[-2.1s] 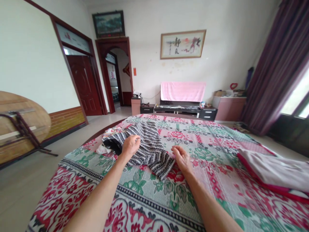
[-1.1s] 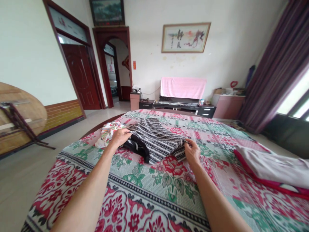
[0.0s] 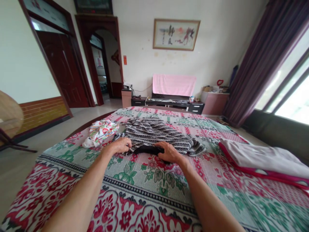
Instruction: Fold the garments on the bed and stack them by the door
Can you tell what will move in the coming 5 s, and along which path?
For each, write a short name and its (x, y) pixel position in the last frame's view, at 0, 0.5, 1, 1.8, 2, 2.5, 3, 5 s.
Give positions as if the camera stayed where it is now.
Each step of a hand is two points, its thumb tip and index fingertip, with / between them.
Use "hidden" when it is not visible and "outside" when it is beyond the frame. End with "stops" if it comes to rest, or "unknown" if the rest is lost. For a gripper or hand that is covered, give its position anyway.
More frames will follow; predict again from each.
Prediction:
black and white striped sweater: (154, 135) (153, 135) (153, 135) (154, 134) (154, 135) (154, 142) (152, 139) (156, 139)
left hand: (127, 151)/(132, 150) (121, 139)/(125, 138) (127, 153)/(132, 149) (132, 145)/(133, 146) (132, 147)/(133, 149) (134, 151)/(134, 153) (118, 144)/(115, 144) (131, 141)/(128, 130)
right hand: (159, 155)/(155, 146) (170, 151)/(166, 149) (176, 163)/(170, 159) (183, 145)/(177, 148) (185, 148)/(180, 151) (180, 153)/(175, 155) (154, 158)/(150, 154) (181, 149)/(180, 153)

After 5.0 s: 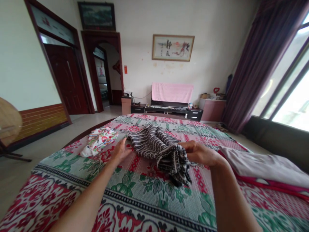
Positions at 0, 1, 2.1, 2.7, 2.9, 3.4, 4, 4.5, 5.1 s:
black and white striped sweater: (155, 147) (153, 158) (160, 136) (160, 135) (160, 135) (160, 142) (159, 143) (161, 144) (160, 146)
left hand: (130, 149)/(127, 138) (117, 134)/(120, 135) (135, 147)/(130, 144) unknown
right hand: (180, 158)/(179, 162) (194, 159)/(192, 163) (188, 154)/(190, 147) (184, 152)/(184, 148) (188, 147)/(187, 146) (207, 148)/(207, 147) (205, 151)/(204, 152) (211, 153)/(209, 148) (212, 168)/(222, 173)

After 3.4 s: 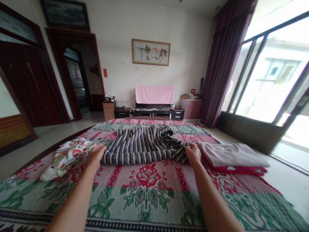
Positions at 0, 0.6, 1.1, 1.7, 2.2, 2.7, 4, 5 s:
left hand: (106, 147)/(105, 145) (108, 164)/(108, 149) (101, 151)/(100, 146) (94, 160)/(95, 158) (107, 157)/(109, 154) (105, 161)/(106, 159) (97, 160)/(98, 156) (111, 138)/(112, 140)
right hand: (186, 146)/(187, 144) (185, 148)/(185, 150) (190, 150)/(187, 146) (191, 165)/(200, 168) (173, 184)/(174, 175) (174, 184)/(178, 188) (189, 148)/(188, 147) (173, 149)/(172, 149)

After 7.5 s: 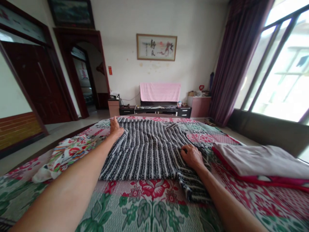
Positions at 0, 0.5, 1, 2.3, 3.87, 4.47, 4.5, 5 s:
black and white striped sweater: (151, 151) (148, 152) (149, 152) (145, 160) (149, 157) stops
left hand: (123, 128)/(118, 117) (115, 146)/(109, 146) (99, 164)/(94, 166) (87, 185)/(94, 179) (109, 170)/(107, 166) stops
right hand: (183, 150)/(181, 150) (183, 150)/(181, 150) (174, 172)/(172, 164) (197, 181)/(192, 184) (188, 150)/(184, 146) (186, 140)/(187, 141) (187, 140)/(187, 140) (183, 141)/(182, 140)

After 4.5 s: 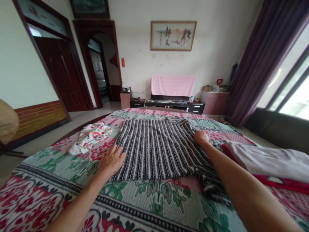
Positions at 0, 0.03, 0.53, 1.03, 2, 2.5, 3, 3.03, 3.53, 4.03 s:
black and white striped sweater: (158, 149) (158, 149) (158, 148) (157, 147) (158, 148) (159, 146) (158, 134) (158, 135) (157, 134) (156, 144)
left hand: (123, 153)/(122, 149) (123, 153)/(122, 149) (123, 153)/(123, 149) (124, 153)/(122, 150) (113, 174)/(122, 169) (116, 156)/(123, 158) (121, 136)/(117, 133) (121, 138)/(117, 134) (119, 143)/(118, 141) (105, 145)/(106, 139)
right hand: (196, 135)/(196, 136) (196, 135)/(196, 136) (193, 136)/(191, 135) (203, 156)/(200, 156) (231, 181)/(216, 177) (220, 156)/(209, 157) (204, 136)/(203, 132) (204, 138)/(203, 134) (201, 143)/(201, 141) (212, 162)/(205, 154)

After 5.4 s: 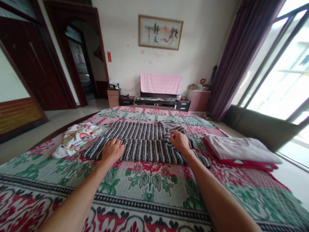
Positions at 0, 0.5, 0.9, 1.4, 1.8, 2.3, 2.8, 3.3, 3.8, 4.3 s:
left hand: (123, 145)/(121, 144) (123, 145)/(121, 144) (123, 145)/(121, 144) (123, 145)/(120, 144) (118, 142)/(117, 141) (112, 144)/(111, 143) (112, 143)/(111, 141) (109, 142)/(108, 137) (109, 143)/(112, 139) (110, 142)/(112, 136)
right hand: (173, 135)/(171, 135) (175, 141)/(176, 140) (175, 136)/(174, 134) (165, 142)/(162, 138) (163, 144)/(161, 139) (169, 139)/(166, 135) (181, 139)/(182, 139) (179, 139)/(178, 140) (178, 142)/(173, 136) (180, 141)/(178, 134)

